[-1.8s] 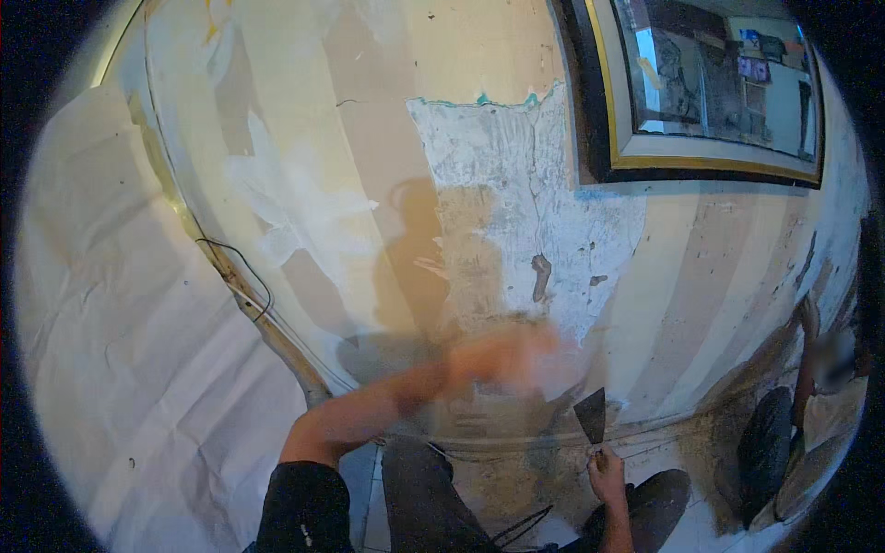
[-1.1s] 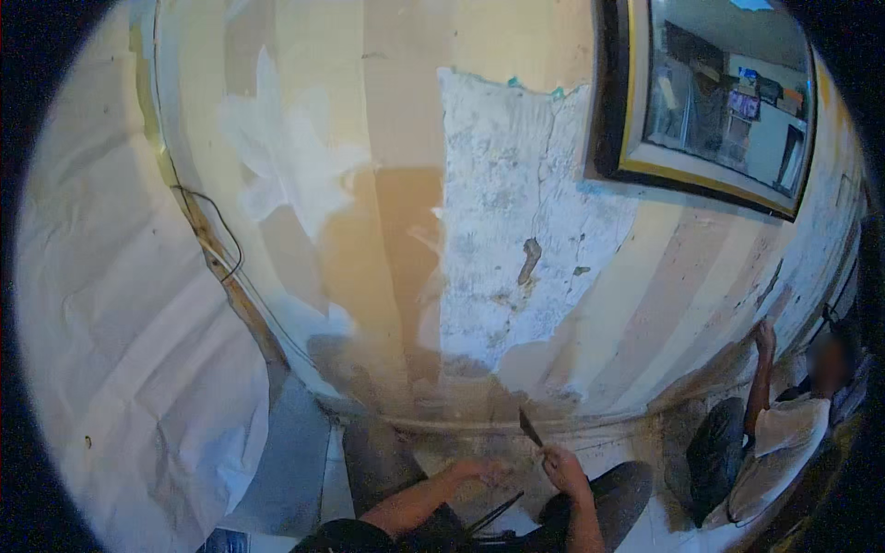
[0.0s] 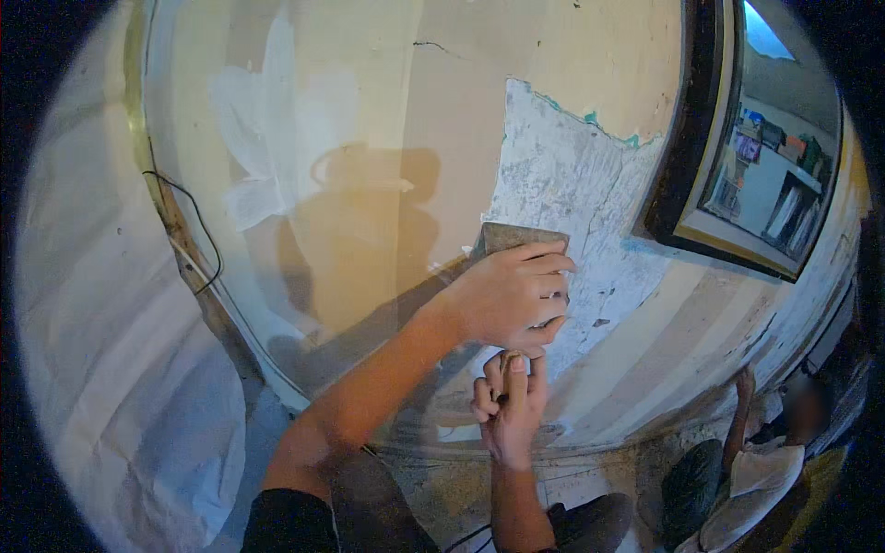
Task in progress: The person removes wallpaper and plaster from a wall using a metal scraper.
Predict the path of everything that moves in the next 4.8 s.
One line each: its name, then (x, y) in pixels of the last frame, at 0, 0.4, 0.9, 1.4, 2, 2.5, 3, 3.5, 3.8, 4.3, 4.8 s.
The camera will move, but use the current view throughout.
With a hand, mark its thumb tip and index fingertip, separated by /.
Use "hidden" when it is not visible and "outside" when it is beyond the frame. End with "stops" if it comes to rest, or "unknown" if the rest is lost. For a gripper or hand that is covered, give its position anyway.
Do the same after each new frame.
metal scraper with wooden handle: (523, 276) (519, 269) (519, 265) (515, 262) (516, 261) (519, 260) (523, 252) (525, 246) (530, 241) (536, 230) (538, 204)
left hand: (552, 328)/(554, 308) (548, 326)/(542, 306) (546, 317)/(539, 302) (551, 304)/(547, 294) (549, 308)/(543, 294) (558, 302)/(548, 290) (557, 304)/(549, 284) (567, 290)/(549, 274) (569, 287)/(553, 271) (577, 274)/(560, 261) (581, 254)/(562, 241)
right hand: (520, 357)/(516, 342) (511, 352)/(516, 336) (506, 348)/(509, 331) (505, 341)/(506, 329) (504, 344)/(502, 333) (514, 336)/(514, 326) (516, 331)/(514, 322) (520, 320)/(518, 316) (529, 317)/(527, 315) (533, 304)/(530, 307) (532, 291)/(531, 295)

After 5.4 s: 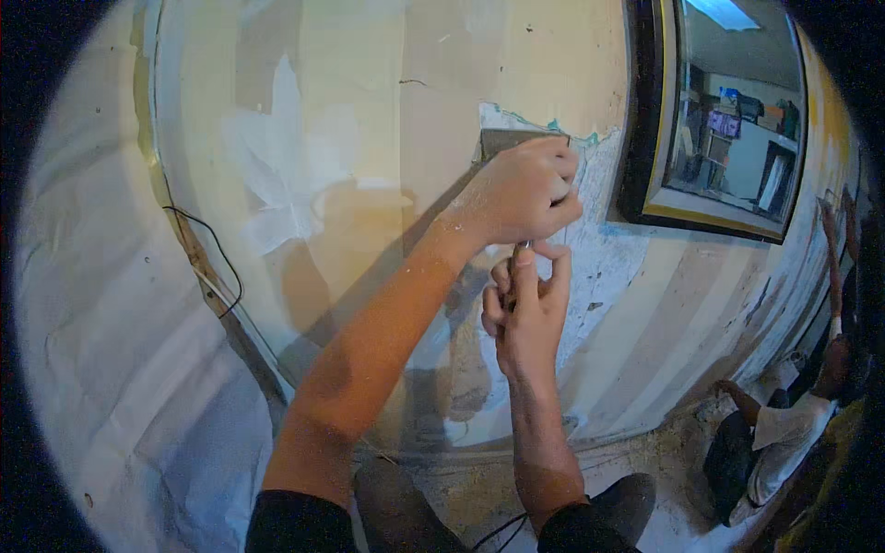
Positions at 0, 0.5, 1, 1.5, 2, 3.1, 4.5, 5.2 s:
metal scraper with wooden handle: (524, 177) (520, 169) (517, 151) (518, 157) (515, 163) (507, 479) (513, 497) (564, 429)
left hand: (568, 210)/(550, 206) (561, 195)/(542, 192) (560, 182)/(533, 175) (559, 194)/(539, 187) (555, 189)/(534, 183) (376, 174)/(355, 121) (505, 501)/(518, 490) (498, 483)/(501, 475)
right hand: (524, 260)/(524, 262) (521, 251)/(523, 253) (518, 221)/(517, 228) (522, 234)/(524, 234) (510, 226)/(510, 230) (507, 485)/(513, 471) (525, 471)/(526, 477) (608, 393)/(599, 407)

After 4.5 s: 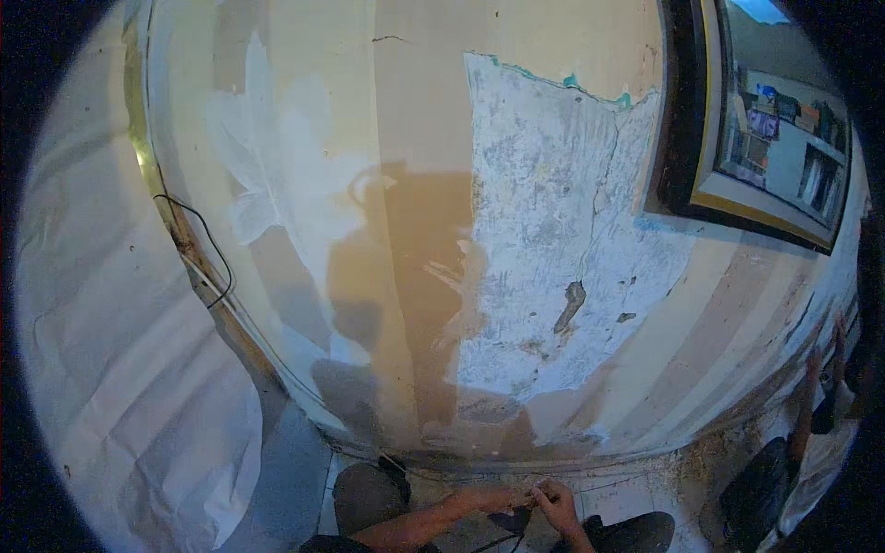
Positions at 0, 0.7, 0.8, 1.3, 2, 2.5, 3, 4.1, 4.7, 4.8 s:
metal scraper with wooden handle: (517, 514) (576, 457) (607, 391) (552, 102) (554, 88) (593, 101) (606, 111) (574, 87) (550, 74) (604, 58)
left hand: (509, 516)/(525, 505) (505, 495)/(510, 487) (502, 498)/(507, 488) (508, 499)/(508, 491) (512, 501)/(511, 492) (511, 503)/(507, 494) (511, 502)/(506, 493) (515, 508)/(519, 495) stops
right hand: (532, 491)/(533, 496) (632, 421)/(619, 435) (735, 379)/(705, 400) (716, 39)/(696, 95) (743, 32)/(725, 95) (764, 66)/(743, 131) (770, 91)/(744, 149) (744, 21)/(737, 71) outside/(696, 42) outside/(714, 51)

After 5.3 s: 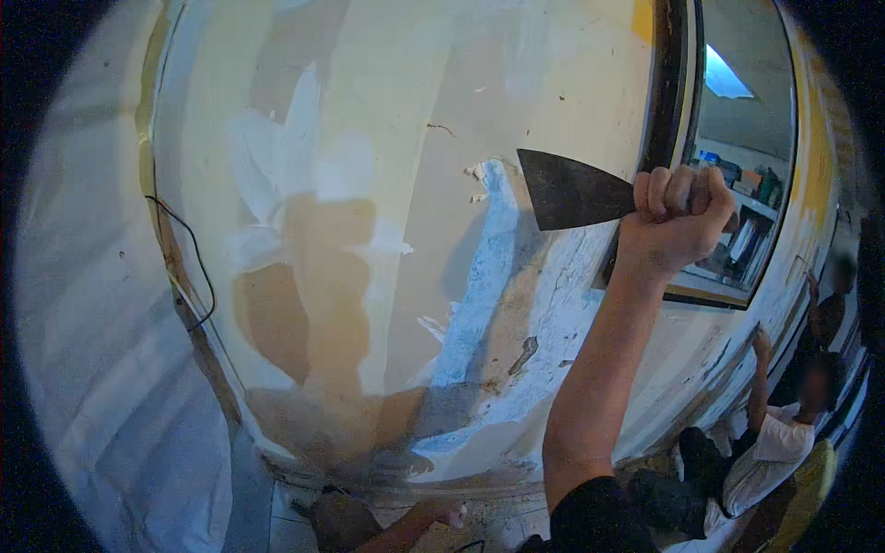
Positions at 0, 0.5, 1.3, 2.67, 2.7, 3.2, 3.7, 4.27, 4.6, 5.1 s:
metal scraper with wooden handle: (592, 194) (593, 189) (583, 192) (524, 519) (522, 524) (476, 519) (475, 536) (469, 484) (451, 494) outside
left hand: (462, 530)/(464, 521) (461, 528)/(462, 521) (458, 527)/(457, 522) (399, 243)/(395, 198) (398, 205)/(392, 156) (430, 512)/(436, 505) (469, 486)/(476, 461) (442, 539)/(439, 527) (435, 523)/(429, 512) (453, 533)/(456, 526)
right hand: (710, 167)/(685, 212) (684, 149)/(671, 190) (684, 143)/(668, 189) (516, 483)/(515, 491) (515, 489)/(514, 496) (469, 518)/(479, 519) (466, 522)/(478, 524) (504, 500)/(497, 494) (483, 517)/(477, 507) (497, 547)/(497, 544)

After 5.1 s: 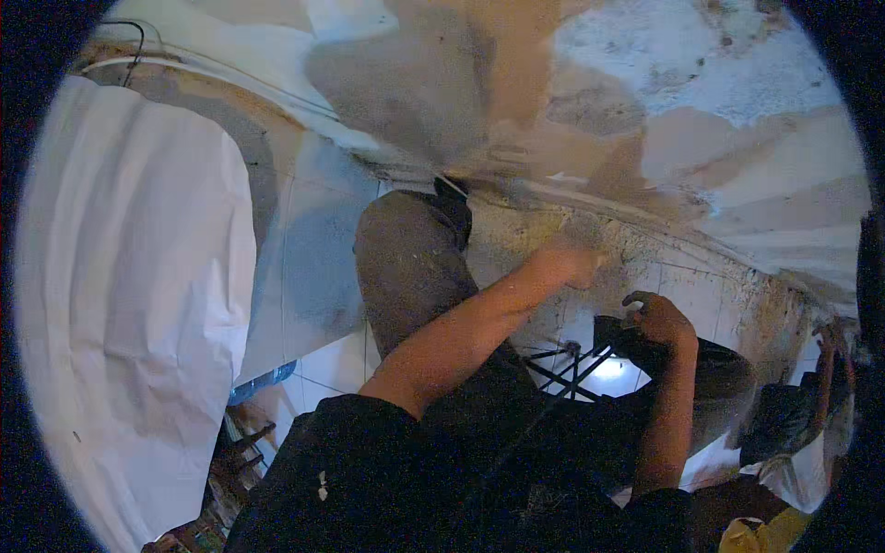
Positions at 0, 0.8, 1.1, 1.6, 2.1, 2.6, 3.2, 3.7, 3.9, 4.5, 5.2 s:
metal scraper with wooden handle: (622, 329) (605, 287) (664, 230) (632, 265) (502, 383) (641, 256) (666, 233) (642, 248) (636, 255) (617, 261) (662, 255)
left hand: (582, 275)/(590, 263) (585, 291)/(585, 281) (570, 283)/(569, 268) (568, 278)/(568, 263) (569, 284)/(566, 266) (577, 279)/(571, 261) (622, 227)/(635, 217) (605, 247)/(618, 238) (606, 214)/(614, 212) (596, 258)/(603, 239) (524, 309)/(536, 281)
right hand: (626, 316)/(628, 307) (621, 304)/(615, 293) (747, 261)/(735, 254) (713, 260)/(700, 265) (610, 339)/(605, 332) (713, 275)/(710, 271) (734, 272)/(728, 263) (707, 261)/(704, 253) (708, 281)/(706, 273) (696, 278)/(688, 267) (711, 255)/(710, 257)

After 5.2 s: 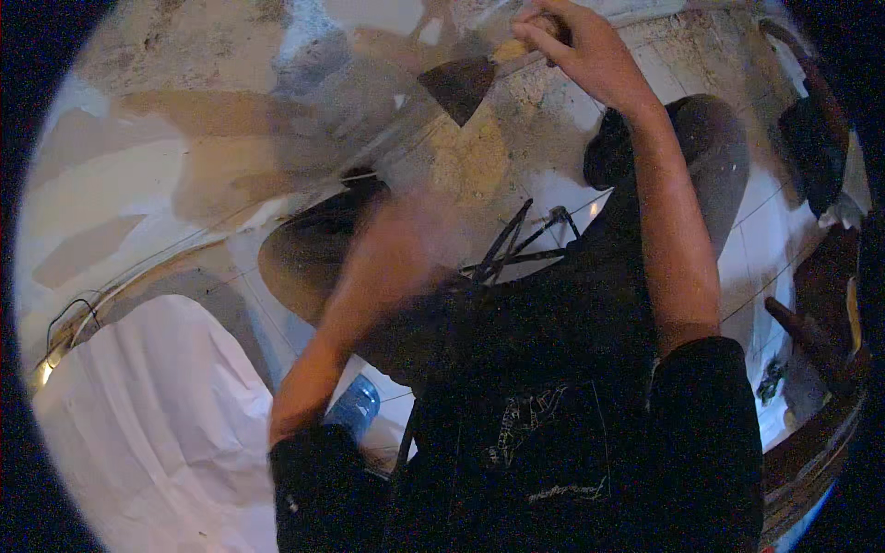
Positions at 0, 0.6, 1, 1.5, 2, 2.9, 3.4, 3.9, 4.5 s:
metal scraper with wooden handle: (474, 79) (487, 82) (476, 101) (508, 108) (532, 178) (523, 161) (422, 76) (403, 88) (366, 88)
left hand: (421, 231)/(414, 200) (235, 249)/(221, 220) (411, 309)/(416, 284) (499, 250)/(496, 225) (508, 221)/(497, 199) (509, 190)/(504, 172) (379, 91)/(435, 70) (357, 87)/(371, 84) (393, 69)/(352, 83)
right hand: (518, 28)/(533, 30) (515, 26)/(523, 31) (511, 37)/(522, 34) (516, 73)/(520, 65) (539, 161)/(559, 149) (540, 155)/(550, 145) (497, 107)/(488, 82) (446, 94)/(431, 78) (410, 98)/(393, 85)

